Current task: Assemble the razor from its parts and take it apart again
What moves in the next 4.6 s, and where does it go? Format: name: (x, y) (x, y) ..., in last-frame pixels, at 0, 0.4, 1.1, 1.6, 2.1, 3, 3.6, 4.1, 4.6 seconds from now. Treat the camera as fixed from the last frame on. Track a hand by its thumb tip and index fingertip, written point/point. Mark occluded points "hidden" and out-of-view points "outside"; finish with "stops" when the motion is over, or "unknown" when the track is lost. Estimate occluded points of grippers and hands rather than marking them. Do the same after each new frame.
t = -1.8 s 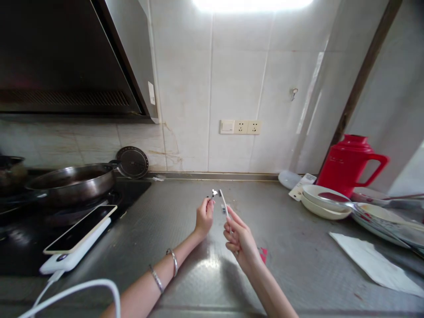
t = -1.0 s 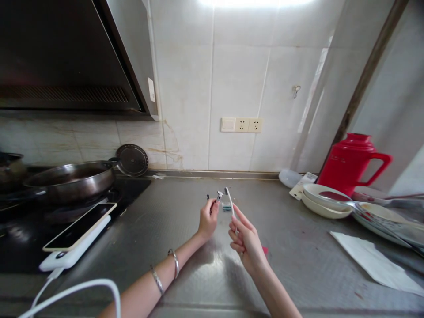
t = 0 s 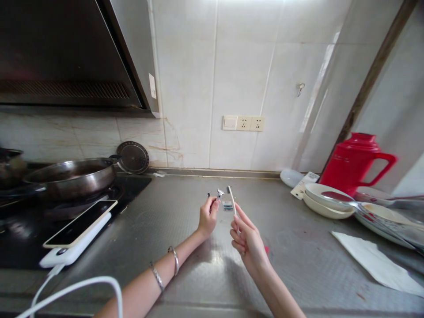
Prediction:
black and silver razor handle: (217, 198) (215, 196) (216, 198) (212, 200) (212, 201) (217, 204) (219, 207) (219, 207) (215, 201)
white toothbrush: (234, 206) (232, 206) (230, 209) (237, 198) (237, 190) (231, 197) (238, 197) (234, 197) (237, 186)
left hand: (217, 201)/(220, 205) (216, 200)/(219, 203) (217, 201)/(219, 204) (211, 195)/(217, 199) (216, 197)/(216, 197) (220, 199)/(222, 204) (222, 202)/(223, 206) (222, 202)/(223, 207) (218, 197)/(220, 200)
right hand: (235, 216)/(234, 205) (232, 219)/(232, 207) (230, 220)/(231, 209) (239, 207)/(237, 197) (241, 188)/(239, 205) (237, 193)/(238, 209) (241, 194)/(244, 208) (240, 194)/(242, 209) (237, 190)/(233, 197)

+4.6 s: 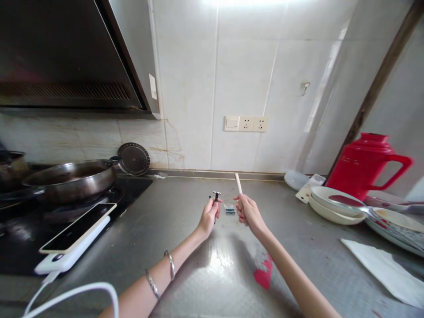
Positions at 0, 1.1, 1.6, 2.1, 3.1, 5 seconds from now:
white toothbrush: (240, 190) (221, 209) (215, 213) (220, 206) (234, 187) (229, 197)
right hand: (240, 194)/(236, 202) (220, 220)/(215, 228) (218, 220)/(211, 229) (220, 217)/(215, 226) (238, 188)/(242, 202) (234, 190)/(240, 205)

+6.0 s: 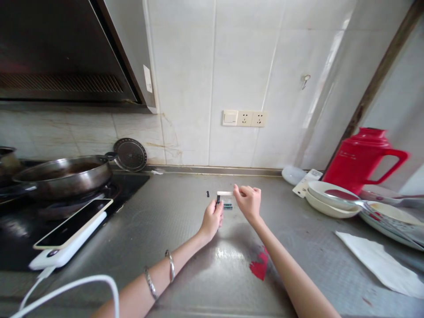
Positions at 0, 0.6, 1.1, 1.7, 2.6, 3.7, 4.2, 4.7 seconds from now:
black and silver razor handle: (218, 201) (215, 197) (210, 194) (210, 195) (210, 195) (210, 196) (210, 196) (207, 198)
white toothbrush: (229, 193) (241, 190) (240, 192) (222, 222) stops
green and black razor cartridge: hidden hidden hidden hidden hidden (227, 204) (224, 195) (220, 189)
left hand: (224, 201)/(221, 209) (222, 199)/(220, 206) (216, 194)/(214, 201) (216, 195)/(214, 203) (216, 196)/(213, 203) stops
right hand: (237, 187)/(239, 198) (246, 185)/(248, 199) (238, 189)/(235, 197) (223, 209)/(224, 214) (228, 202)/(226, 204) (230, 203)/(228, 207) (227, 196)/(223, 198) (224, 192)/(221, 191)

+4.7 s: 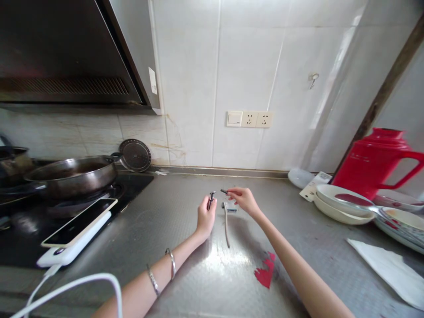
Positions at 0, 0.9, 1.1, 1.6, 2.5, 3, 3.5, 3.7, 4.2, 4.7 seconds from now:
black and silver razor handle: (211, 200) (220, 201) (220, 201) (221, 201) (221, 200) (221, 200) (214, 202) (213, 201) (211, 201) (219, 205)
green and black razor cartridge: (224, 191) (221, 191) (220, 191) (220, 190) (219, 189) (219, 189) (216, 184) (213, 181) (213, 181) (217, 191)
left hand: (217, 199)/(215, 206) (225, 205)/(222, 204) (225, 205)/(222, 204) (225, 204)/(222, 204) (226, 203)/(221, 203) (227, 202)/(222, 203) (216, 194)/(218, 192) (213, 191)/(216, 190) (211, 191)/(217, 192) (201, 193)/(208, 195)
right hand: (228, 194)/(225, 193) (226, 191)/(223, 191) (226, 191)/(223, 191) (226, 191)/(223, 191) (226, 190)/(223, 184) (226, 189)/(223, 185) (231, 188)/(228, 189) (223, 199)/(219, 199) (210, 206)/(209, 204) (220, 208)/(220, 201)

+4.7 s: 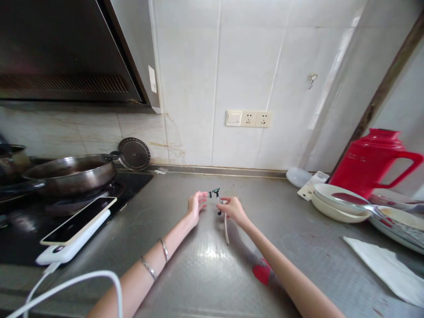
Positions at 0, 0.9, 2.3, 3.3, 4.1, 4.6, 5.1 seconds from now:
black and silver razor handle: (219, 203) (217, 213) stops
green and black razor cartridge: (216, 190) (215, 201) stops
green and black razor cartridge: (210, 194) (210, 194) (211, 185) (217, 201) (227, 198) (229, 203) (229, 205)
left hand: (201, 191)/(207, 194) (203, 194)/(207, 196) (214, 189)/(213, 185) (218, 199)/(219, 207) (214, 195)/(215, 202) (214, 197)/(213, 204) (216, 202)/(214, 208)
right hand: (219, 206)/(219, 199) (219, 216)/(217, 206) (235, 195)/(234, 191) (219, 205)/(216, 198) (231, 199)/(229, 198) (234, 204)/(233, 203) (233, 205)/(232, 204)

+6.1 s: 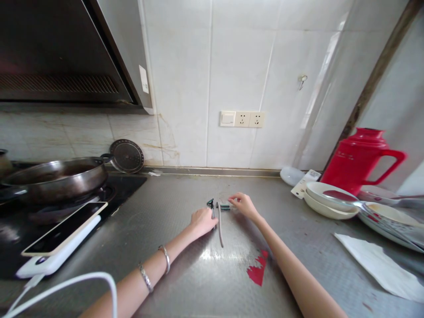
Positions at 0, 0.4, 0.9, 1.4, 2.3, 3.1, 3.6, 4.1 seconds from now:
black and silver razor handle: (213, 214) (214, 202) (232, 195) (270, 203) (276, 214) stops
white toothbrush: (220, 225) (220, 225) (220, 225) (220, 220) (228, 207) (287, 213) (284, 213) (292, 226)
green and black razor cartridge: (210, 202) (213, 188) (231, 179) (265, 195) (266, 200) stops
left hand: (214, 219)/(211, 224) (215, 209)/(212, 213) (221, 210)/(219, 216) (222, 223)/(216, 228) (227, 212)/(224, 214) (227, 207)/(227, 199) (224, 210)/(225, 198) (230, 211)/(229, 197)
right hand: (230, 199)/(229, 201) (218, 197)/(217, 198) (229, 191)/(228, 190) (271, 206)/(268, 204) (231, 199)/(231, 198) (283, 207)/(284, 211) (281, 209)/(281, 211) (267, 205)/(265, 201)

